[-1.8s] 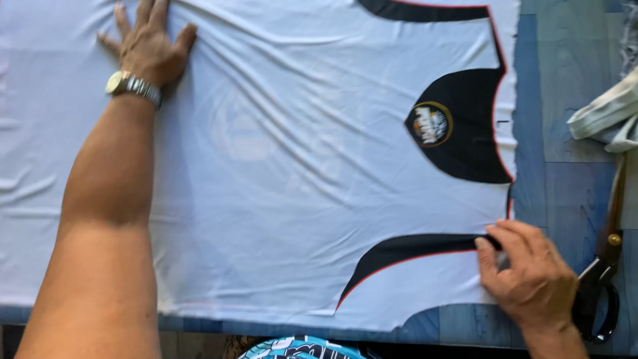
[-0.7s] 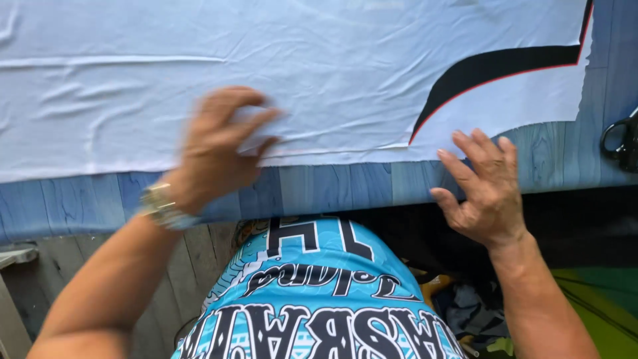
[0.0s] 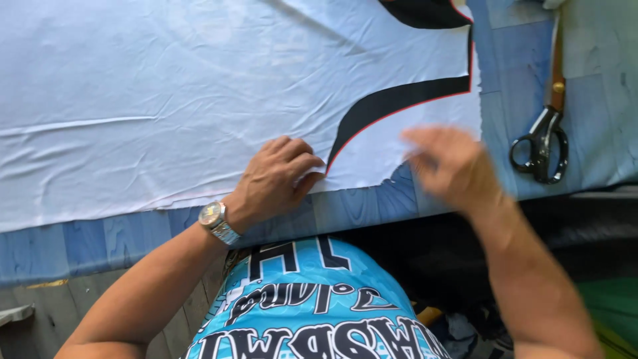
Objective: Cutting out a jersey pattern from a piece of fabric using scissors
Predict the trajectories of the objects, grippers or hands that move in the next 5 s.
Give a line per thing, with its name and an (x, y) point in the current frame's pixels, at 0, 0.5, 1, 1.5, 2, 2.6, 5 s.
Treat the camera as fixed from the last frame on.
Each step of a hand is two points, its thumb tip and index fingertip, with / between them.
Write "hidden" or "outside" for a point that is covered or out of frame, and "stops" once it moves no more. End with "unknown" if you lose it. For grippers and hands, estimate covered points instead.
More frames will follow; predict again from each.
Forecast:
white jersey panel: (189, 85) (203, 42) (191, 10) outside outside outside (182, 20)
left hand: (318, 173)/(317, 166) (316, 168)/(318, 171) (291, 147)/(296, 103) (296, 109)/(299, 69) (358, 22)/outside (345, 1)/outside outside
right hand: (405, 153)/(402, 136) (476, 66)/(474, 72) (485, 7)/outside outside outside outside unknown

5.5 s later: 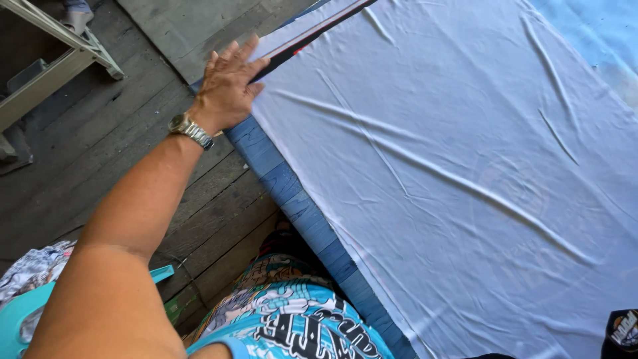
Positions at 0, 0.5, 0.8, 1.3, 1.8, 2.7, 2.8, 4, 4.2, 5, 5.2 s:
white jersey panel: (469, 170) (432, 171) (419, 159) (567, 269) (533, 258) (451, 259) (445, 254) (378, 147) stops
black and red printed jersey fabric: (621, 331) outside outside outside outside outside outside outside (297, 79) (624, 321) (629, 343)
left hand: (259, 80)/(263, 50) (264, 92)/(270, 61) (322, 71)/(324, 56) (623, 261)/(637, 257) unknown

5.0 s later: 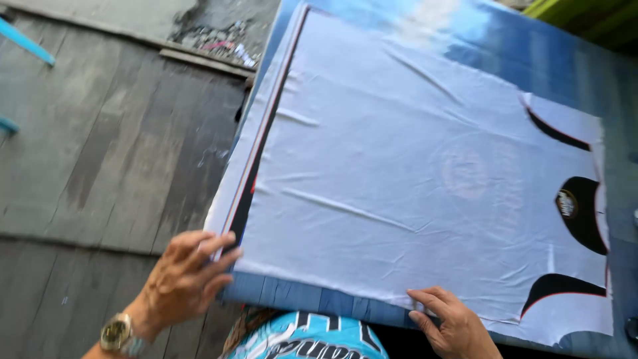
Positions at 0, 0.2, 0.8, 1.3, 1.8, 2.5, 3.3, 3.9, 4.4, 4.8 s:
white jersey panel: (409, 175) (409, 175) (414, 174) (425, 184) (421, 179) (429, 185) (385, 183) (363, 191) (328, 162) (328, 146)
black and red printed jersey fabric: (580, 209) (263, 83) stops
left hand: (232, 278)/(239, 252) (236, 279)/(247, 258) (250, 267)/(252, 265) (260, 265)/(254, 264) (266, 261)/(260, 263) (294, 11)/(302, 13) (308, 13)/(302, 10) outside/(314, 2) (314, 6)/(316, 6) (315, 14)/(313, 7)
right hand: (412, 313)/(408, 291) (408, 289)/(405, 269) (362, 301)/(362, 287) (338, 310)/(337, 297) (278, 297)/(288, 272) (212, 256)/(235, 246) (215, 247)/(227, 249) (213, 238)/(224, 236) (207, 234)/(218, 238) (234, 266)/(242, 265)

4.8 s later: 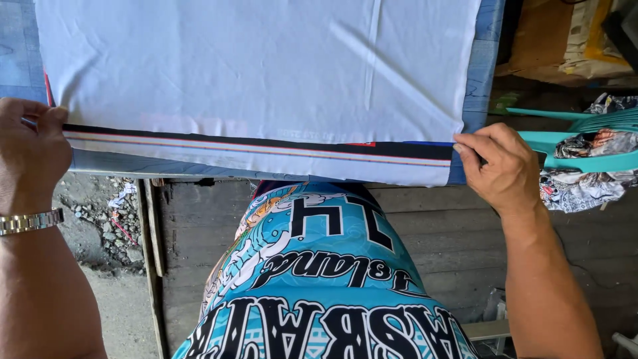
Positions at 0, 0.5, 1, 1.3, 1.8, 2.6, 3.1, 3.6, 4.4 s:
white jersey panel: (259, 60) (257, 64) (258, 57) (253, 43) outside outside outside outside outside
left hand: (59, 108)/(47, 112) (49, 100)/(37, 107) (17, 99)/(20, 100) (22, 98)/(20, 95) (12, 106)/(20, 77) outside (347, 29)/outside (500, 156)/(492, 114) (67, 94)/(34, 90)
right hand: (457, 144)/(458, 136) (455, 137)/(457, 136) (471, 130)/(470, 133) (456, 141)/(454, 143) (451, 151)/(447, 150) unknown

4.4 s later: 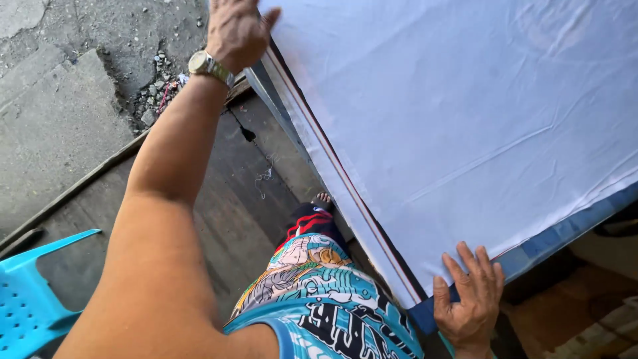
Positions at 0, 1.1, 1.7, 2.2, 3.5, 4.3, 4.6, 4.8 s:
white jersey panel: (469, 110) (464, 127) (457, 79) (435, 82) (461, 69) (442, 85) stops
left hand: (282, 11)/outside (550, 229)/(564, 194) (469, 105)/(458, 65) (341, 117)/(302, 95) outside outside outside outside
right hand: (437, 276)/(443, 256) (627, 337)/(630, 319) outside outside outside outside outside outside

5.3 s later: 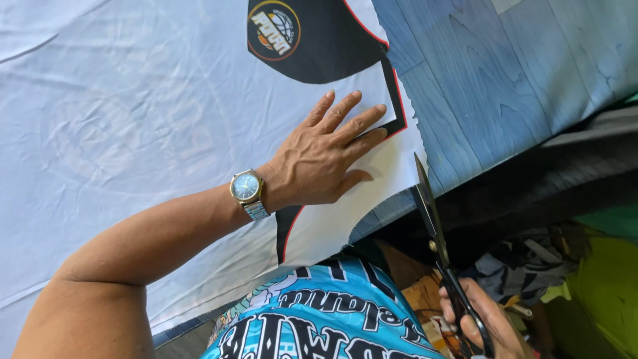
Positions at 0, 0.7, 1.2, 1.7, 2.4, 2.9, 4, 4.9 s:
black-handled scissors: (437, 251) (429, 249) (430, 237) (422, 222) (419, 204) (417, 184) (413, 157) (463, 133)
right hand: (466, 309)/(440, 295) (444, 309)/(436, 293) (439, 294)/(437, 291) (433, 282)/(430, 280) (424, 262)/(424, 263) (420, 241)/(421, 245) (416, 216)/(422, 221) (518, 187)/(498, 188)

